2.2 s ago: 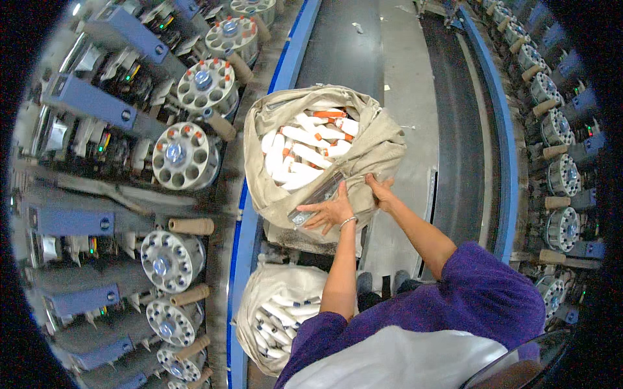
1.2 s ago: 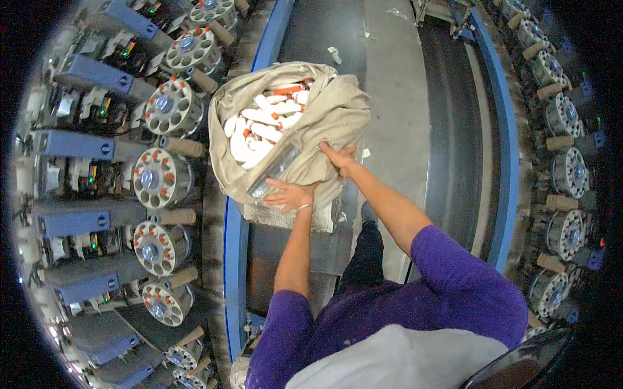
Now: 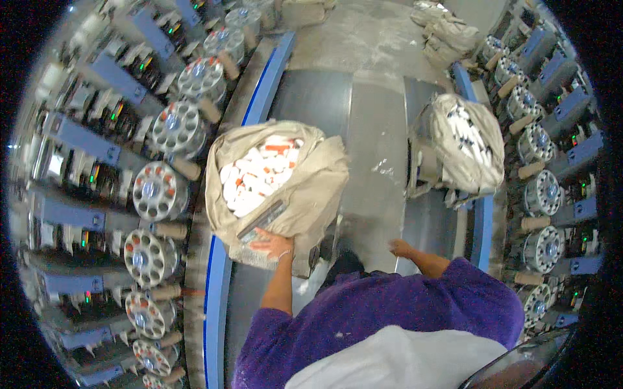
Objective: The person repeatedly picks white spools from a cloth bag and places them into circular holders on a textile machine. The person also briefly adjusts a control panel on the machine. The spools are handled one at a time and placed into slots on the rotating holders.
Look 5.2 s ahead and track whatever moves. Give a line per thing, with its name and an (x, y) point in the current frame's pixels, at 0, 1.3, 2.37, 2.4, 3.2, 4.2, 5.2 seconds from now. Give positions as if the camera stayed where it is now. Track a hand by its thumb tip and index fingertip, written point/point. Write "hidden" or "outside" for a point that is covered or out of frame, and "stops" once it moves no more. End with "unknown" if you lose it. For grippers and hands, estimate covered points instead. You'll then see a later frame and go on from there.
beige cloth bag of orange-tipped spools: (273, 187) (280, 56) (247, 67) stops
bunch of white spools with orange tips: hidden hidden (294, 84) (294, 85) (274, 24) (234, 23) (221, 21)
left hand: (294, 235)/(254, 230) (292, 85)/(285, 78) (288, 78)/(281, 88) (290, 78)/(283, 90) (261, 21)/(264, 22) (214, 26)/(220, 28) (204, 25)/(209, 27)
right hand: (387, 249)/(386, 243) (323, 79)/(317, 78) (307, 81)/(298, 72) (306, 82)/(298, 72) (264, 21)/(271, 28) (247, 19)/(248, 24) (232, 14)/(226, 21)

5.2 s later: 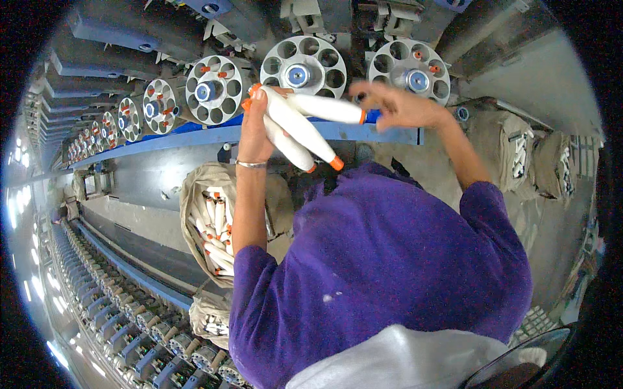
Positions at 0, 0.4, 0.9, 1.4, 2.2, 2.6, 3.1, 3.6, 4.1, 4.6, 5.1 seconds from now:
bunch of white spools with orange tips: (302, 124) (296, 70) (315, 96) (269, 89) (300, 70) (282, 66) (284, 70) (316, 63) stops
left hand: (257, 91)/(282, 95) (283, 44)/(283, 49) (279, 81)/(282, 83) (231, 51)/(244, 59) (279, 42)/(283, 47) (236, 28)/(254, 30) (230, 40)/(249, 39) (295, 84)/(299, 86) (281, 94)/(273, 91) (297, 170)/(296, 172) (227, 254)/(221, 255)
right hand: (382, 122)/(368, 104) (366, 50)/(367, 60) (315, 77)/(315, 61) (304, 92)/(305, 105) (348, 57)/(348, 69) (313, 84)/(309, 57) (365, 48)/(357, 42) (410, 42)/(402, 46) (307, 45)/(306, 41) (311, 48)/(301, 31) (237, 218)/(233, 217)

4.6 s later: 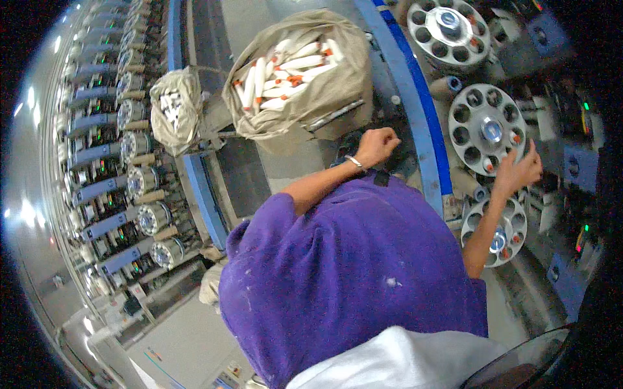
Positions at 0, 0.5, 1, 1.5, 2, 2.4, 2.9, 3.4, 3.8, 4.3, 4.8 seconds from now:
bunch of white spools with orange tips: hidden hidden (250, 88) (264, 92) (285, 78) (375, 120) (451, 213) (462, 236) (466, 254) (491, 248) (501, 195)
left hand: (397, 141)/(393, 141) (259, 86)/(254, 80) (271, 97)/(271, 93) (282, 74)/(274, 73) (288, 45)/(306, 46) (398, 75)/(407, 85) (478, 178)/(481, 183) (494, 207)/(492, 214) (501, 234)/(499, 236) (502, 250)/(515, 245) (531, 173)/(534, 172)
right hand: (517, 147)/(532, 140) (317, 89)/(315, 83) (298, 68)/(298, 58) (325, 74)/(335, 56) (345, 75)/(358, 69) (480, 161)/(440, 147) (469, 273)/(461, 268) (466, 292)/(462, 289) (445, 292)/(453, 282) (458, 335)/(461, 328) (475, 257)/(478, 246)

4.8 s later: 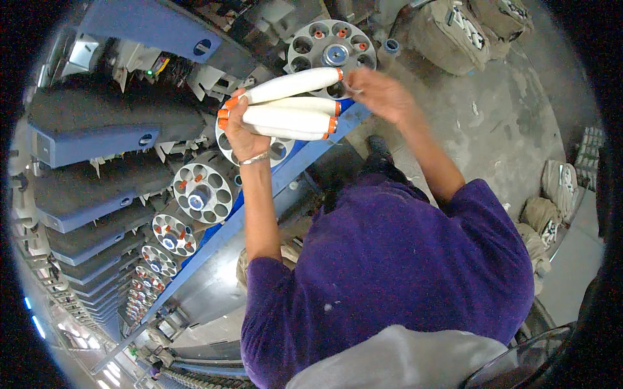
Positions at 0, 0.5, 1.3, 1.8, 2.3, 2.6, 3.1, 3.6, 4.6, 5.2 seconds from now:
bunch of white spools with orange tips: (286, 107) (293, 107) (282, 63) (272, 65) (261, 53) (260, 78) (284, 64) (299, 77) (330, 67) (339, 82)
left hand: (241, 101)/(241, 90) (253, 87)/(252, 77) (238, 18)/(249, 30) (226, 49)/(240, 54) (184, 66)/(206, 57) (180, 72)/(214, 68) (214, 41)/(248, 47) (299, 57)/(303, 67) (338, 57)/(330, 57) outside/(297, 5)
right hand: (363, 78)/(353, 79) (385, 94)/(371, 90) (348, 81)/(348, 88) (323, 63)/(310, 63) (323, 87)/(312, 94) (409, 58)/(402, 59) (333, 34)/(323, 19) (300, 50)/(306, 51) (404, 95)/(399, 102) (400, 42)/(398, 42)

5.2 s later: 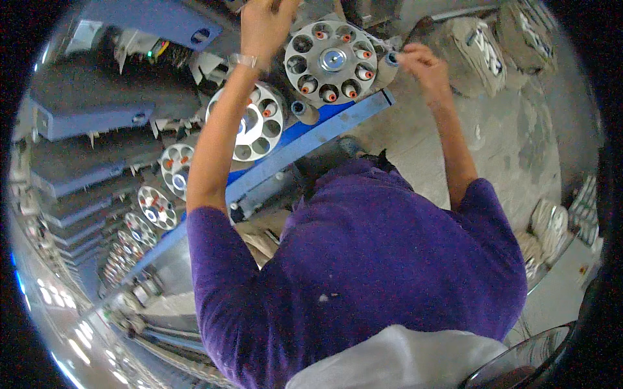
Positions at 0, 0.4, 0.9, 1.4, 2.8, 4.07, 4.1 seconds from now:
bunch of white spools with orange tips: hidden hidden hidden (285, 278) (240, 291) (246, 179) (243, 179)
left hand: outside/(298, 6) (313, 33)/(299, 17) (280, 266)/(280, 265) (283, 273)/(276, 267) (212, 302)/(218, 286) (208, 177)/(215, 168) (205, 177)/(211, 168)
right hand: (402, 58)/(400, 57) (346, 47)/(344, 32) (273, 209)/(266, 213) (271, 251)/(267, 254) (232, 279)/(232, 274) (319, 114)/(317, 114) (329, 110)/(325, 104)

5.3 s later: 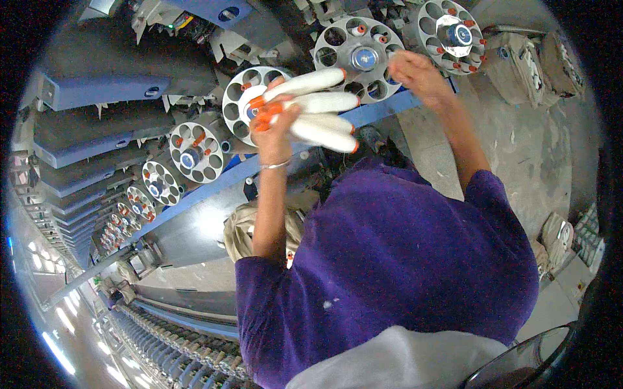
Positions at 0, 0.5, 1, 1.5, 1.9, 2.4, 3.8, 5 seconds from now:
bunch of white spools with orange tips: (313, 107) (291, 87) (241, 83) (252, 57) (260, 43) (291, 57) (375, 90) (375, 90)
left hand: (297, 110)/(289, 99) (260, 48)/(269, 34) (162, 69)/(183, 66) (169, 68)/(191, 64) (176, 63)/(197, 59) (206, 32)/(236, 31) (345, 63)/(344, 56) (295, 101)/(312, 106)
right hand: (393, 63)/(391, 70) (352, 32)/(344, 35) (402, 41)/(403, 48) (375, 39)/(372, 43) (333, 86)/(330, 98) (358, 104)/(349, 99) (479, 65)/(484, 64) (465, 110)/(458, 108)

